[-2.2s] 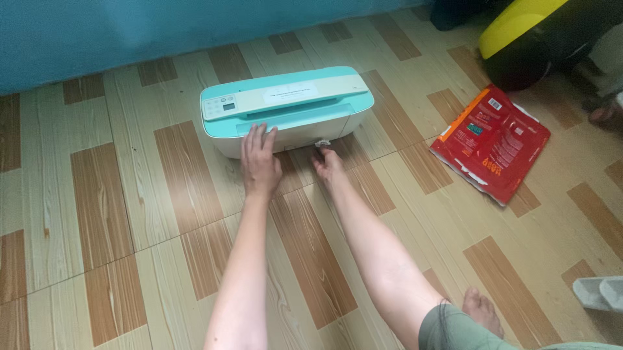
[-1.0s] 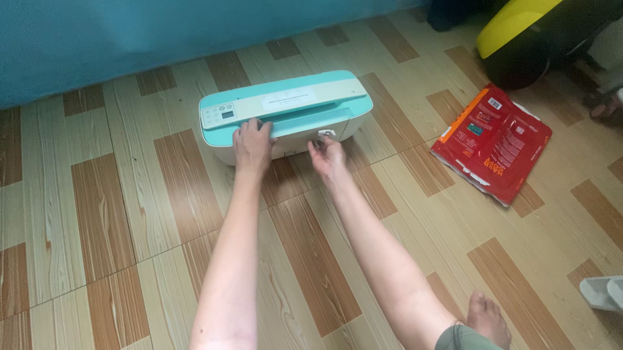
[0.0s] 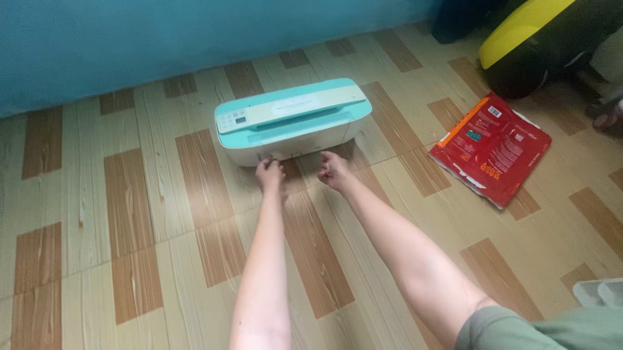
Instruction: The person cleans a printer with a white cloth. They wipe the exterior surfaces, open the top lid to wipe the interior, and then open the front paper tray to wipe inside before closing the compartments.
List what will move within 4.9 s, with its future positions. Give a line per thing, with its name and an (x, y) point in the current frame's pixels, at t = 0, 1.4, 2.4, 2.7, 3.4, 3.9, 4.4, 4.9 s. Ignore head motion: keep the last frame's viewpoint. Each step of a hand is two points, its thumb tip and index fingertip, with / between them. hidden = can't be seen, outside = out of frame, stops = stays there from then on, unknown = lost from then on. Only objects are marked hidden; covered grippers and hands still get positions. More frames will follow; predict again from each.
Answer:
white hinged printer paper tray: (300, 144) (300, 144) (312, 142) (317, 139) (316, 137) (315, 140) (313, 138) (316, 132)
left hand: (276, 160)/(272, 155) (296, 139)/(292, 123) (290, 140)/(288, 134) (295, 133)/(293, 131) (290, 130)/(289, 133) (294, 141)/(286, 132) (307, 132)/(306, 133) (304, 128)/(304, 129)
right hand: (323, 151)/(324, 158) (316, 132)/(322, 106) (323, 133)/(325, 118) (325, 131)/(330, 125) (330, 128)/(333, 120) (332, 128)/(340, 118) (320, 132)/(324, 125) (320, 124)/(329, 123)

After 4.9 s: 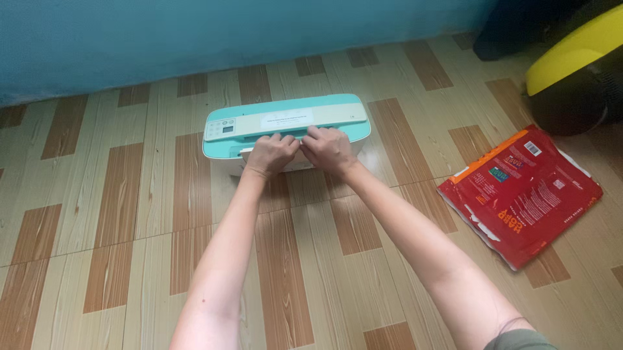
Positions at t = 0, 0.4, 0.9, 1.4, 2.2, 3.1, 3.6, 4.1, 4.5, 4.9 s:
small white cloth: hidden hidden hidden hidden (353, 112) (352, 104) (351, 105) (358, 125) (359, 153) (359, 159)
white hinged printer paper tray: (296, 154) (297, 150) (294, 142) (293, 140) (294, 124) (292, 116) (290, 114) (293, 134) (296, 158) (297, 157)
left hand: (288, 146)/(288, 148) (288, 142)/(282, 141) (280, 131)/(270, 127) (256, 137)/(248, 130) (257, 122)/(252, 114) (252, 115)/(248, 107) (244, 111)/(245, 107) (210, 118)/(234, 127) (242, 151)/(234, 148) (243, 150)/(245, 150)
right hand: (300, 145)/(310, 145) (305, 145)/(316, 135) (305, 131)/(320, 121) (331, 132)/(344, 116) (341, 109)/(338, 108) (341, 99)/(339, 102) (338, 101)/(338, 101) (343, 125)/(341, 116) (360, 156)/(352, 150) (365, 142)/(355, 140)

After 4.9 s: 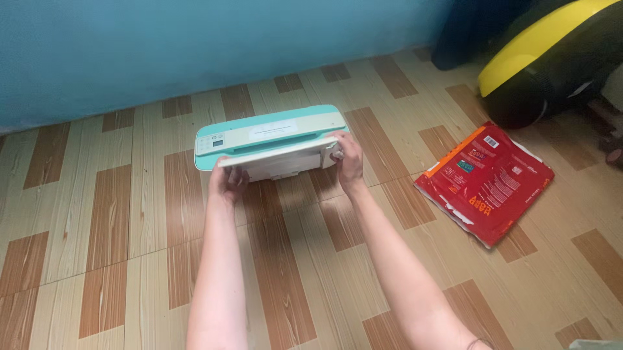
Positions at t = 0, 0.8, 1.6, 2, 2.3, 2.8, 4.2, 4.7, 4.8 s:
small white cloth: (336, 154) (331, 157) (319, 156) (319, 146) (322, 145) (320, 145) hidden hidden hidden
white hinged printer paper tray: (279, 158) (278, 148) (276, 136) (273, 147) (268, 142) stops
left hand: (227, 156)/(228, 156) (242, 161)/(234, 153) (242, 152)/(234, 148) (243, 158)/(236, 151) (244, 168)/(221, 149) (238, 180)/(220, 150) stops
right hand: (340, 137)/(331, 136) (329, 156)/(324, 154) (318, 158)/(319, 153) (321, 151)/(323, 148) (317, 150)/(317, 149) (316, 149)/(320, 144) (258, 158)/(260, 156) (258, 159)/(260, 157) (255, 161)/(255, 159)

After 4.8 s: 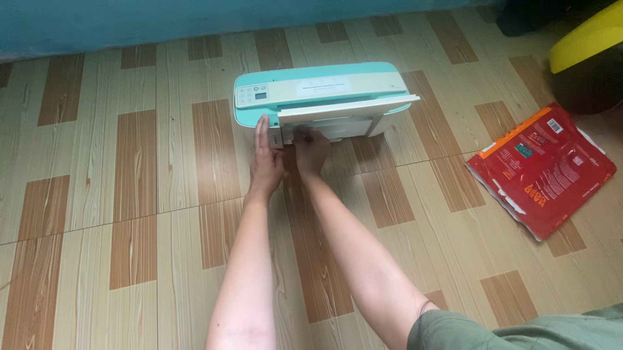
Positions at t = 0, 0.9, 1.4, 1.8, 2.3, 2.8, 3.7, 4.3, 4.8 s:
small white cloth: hidden (318, 131) (361, 120) (371, 119) hidden hidden (316, 154) (302, 158) (312, 135)
left hand: (275, 156)/(265, 116) (289, 145)/(262, 123) (285, 119)/(277, 112) (286, 122)/(282, 115) (289, 118)/(284, 115) (284, 123)/(280, 118) (314, 161)/(311, 154) (294, 163)/(298, 150) (278, 125)/(278, 119)
right hand: (296, 132)/(295, 130) (325, 138)/(323, 135) (358, 126)/(359, 123) (365, 119)/(367, 116) (359, 120)/(360, 118) (345, 135)/(346, 129) (326, 161)/(320, 156) (304, 163)/(307, 160) (311, 139)/(312, 132)

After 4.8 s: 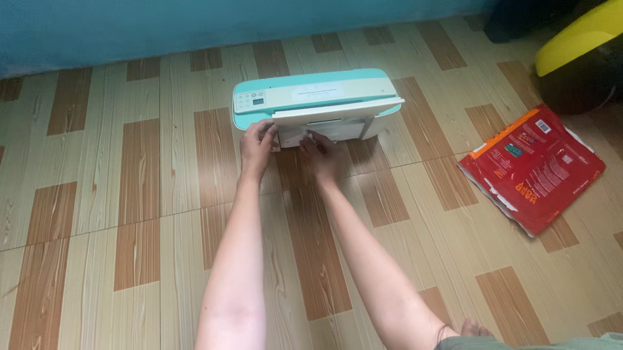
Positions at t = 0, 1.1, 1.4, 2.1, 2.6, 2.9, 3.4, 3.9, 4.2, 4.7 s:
small white cloth: (309, 136) (283, 137) (278, 140) hidden hidden hidden hidden hidden (312, 152) (311, 158)
left hand: (276, 127)/(276, 122) (277, 128)/(278, 123) (275, 127)/(277, 123) (274, 126)/(277, 122) (275, 126)/(277, 122) (275, 127)/(276, 123) (275, 127)/(277, 122) (273, 128)/(273, 123) (275, 151)/(272, 144) (302, 160)/(303, 158)
right hand: (308, 140)/(308, 133) (290, 134)/(290, 132) (284, 143)/(283, 140) (280, 135)/(280, 128) (285, 138)/(283, 134) (286, 134)/(281, 132) (288, 132)/(286, 128) (324, 144)/(326, 136) (320, 163)/(319, 150) (322, 169)/(320, 162)

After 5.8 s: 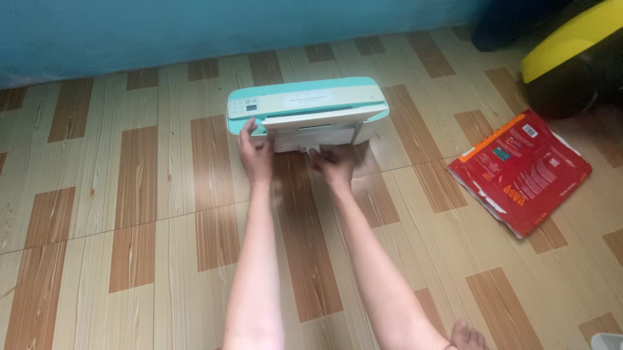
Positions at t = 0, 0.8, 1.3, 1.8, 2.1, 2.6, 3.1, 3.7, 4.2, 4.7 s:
small white cloth: (313, 151) (289, 134) (275, 137) (275, 134) (274, 136) (274, 134) (291, 138) (302, 143) (304, 124) (302, 137)
left hand: (272, 130)/(253, 118) (270, 128)/(271, 124) (269, 127)/(271, 125) (267, 126)/(270, 124) (269, 126)/(271, 123) (269, 126)/(271, 124) (269, 124)/(269, 121) stops
right hand: (313, 151)/(316, 150) (292, 131)/(293, 132) (284, 136)/(281, 137) (281, 134)/(280, 133) (281, 133)/(281, 133) (281, 135)/(280, 134) (292, 134)/(293, 137) (304, 135)/(307, 138) (307, 123)/(308, 124) (303, 133)/(303, 136)

